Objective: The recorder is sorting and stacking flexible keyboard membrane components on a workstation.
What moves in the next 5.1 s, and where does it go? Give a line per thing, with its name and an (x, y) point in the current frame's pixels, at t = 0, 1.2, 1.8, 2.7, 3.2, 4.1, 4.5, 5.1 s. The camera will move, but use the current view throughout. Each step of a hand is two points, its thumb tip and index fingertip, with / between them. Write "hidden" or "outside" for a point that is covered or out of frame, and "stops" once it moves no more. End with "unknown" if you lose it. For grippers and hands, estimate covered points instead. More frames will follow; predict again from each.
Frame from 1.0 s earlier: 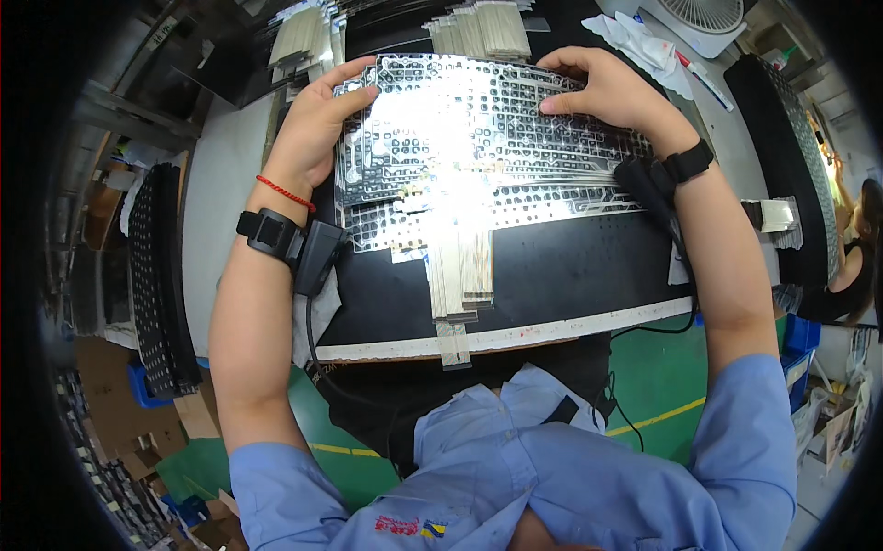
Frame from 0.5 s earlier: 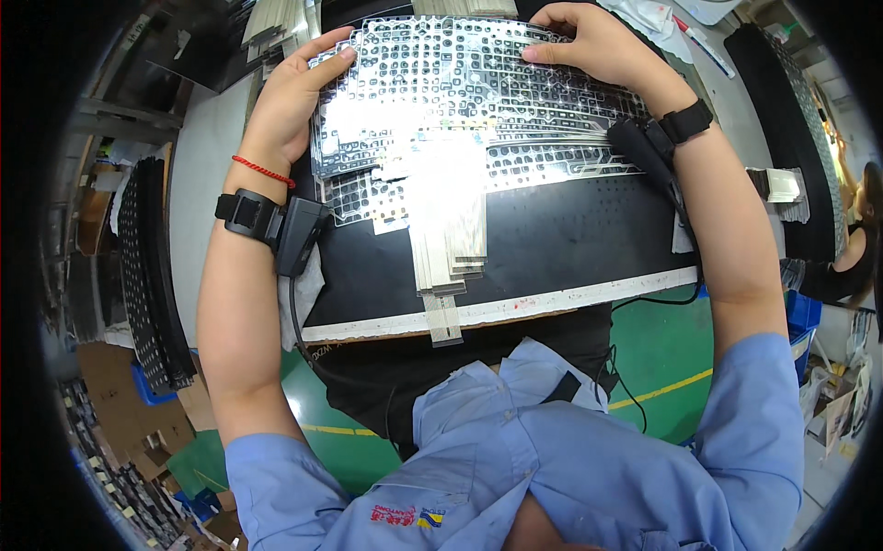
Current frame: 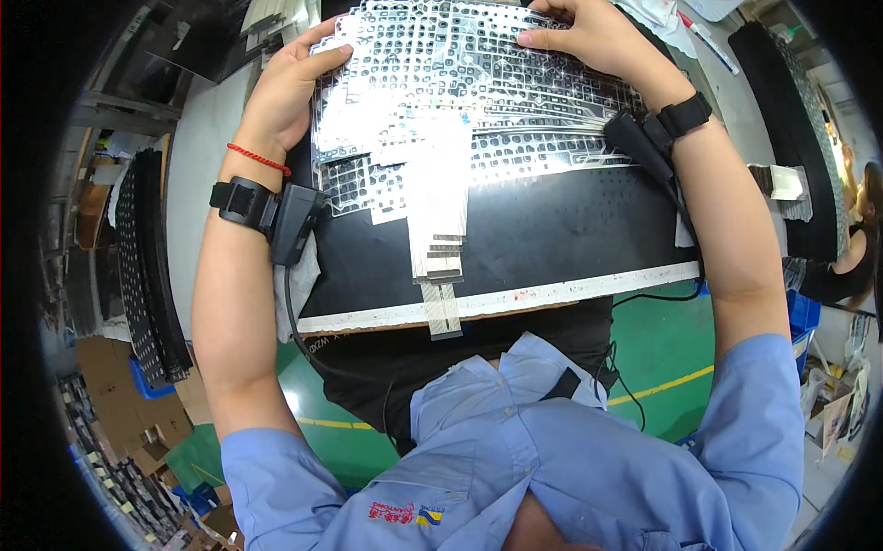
stack of clear keyboard membranes with ribbon tails: (469, 76) (465, 69) (467, 64) (473, 64) (470, 58) stops
left hand: (346, 46)/(353, 23) (334, 46)/(345, 26) (330, 45)/(342, 27) (339, 41)/(352, 27) (329, 41)/(339, 22) (329, 45)/(342, 24) (324, 43)/(342, 26) (313, 42)/(335, 30)
right hand: (527, 42)/(538, 27) (534, 37)/(545, 26) (541, 35)/(549, 18) (542, 36)/(554, 20) (547, 32)/(556, 18) (539, 37)/(546, 18) (543, 32)/(547, 16) (546, 30)/(557, 16)

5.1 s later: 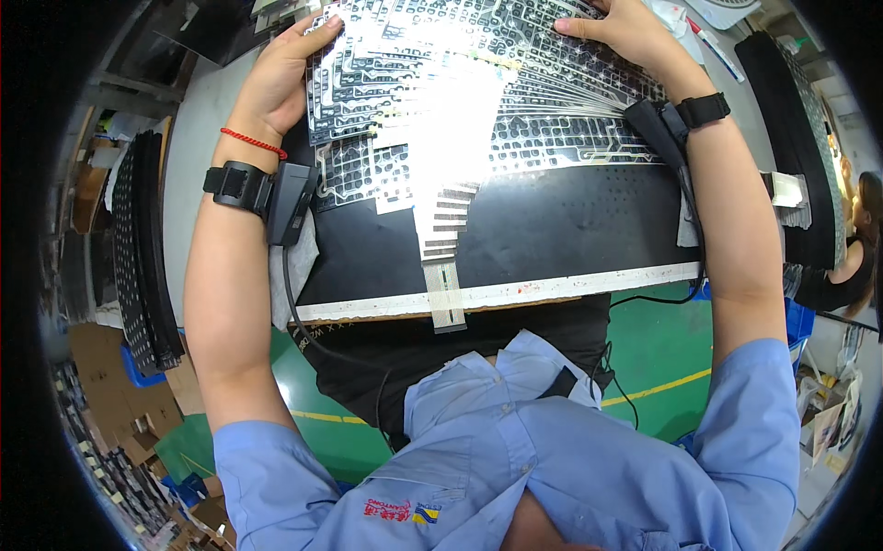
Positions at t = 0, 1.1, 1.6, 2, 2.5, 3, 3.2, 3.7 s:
stack of clear keyboard membranes with ribbon tails: (479, 50) (496, 28) outside outside outside hidden hidden hidden
single clear keyboard membrane with ribbon tail: (498, 141) (498, 141) (498, 141) (487, 118) (464, 74) outside outside outside
left hand: (325, 27)/(347, 17) (345, 2)/(370, 14) outside outside (242, 8)/(273, 6) outside outside (257, 11)/(297, 18)
right hand: (558, 28)/(570, 15) (581, 18)/(587, 7) outside (537, 93)/(549, 45) (541, 70)/(574, 36) outside outside outside

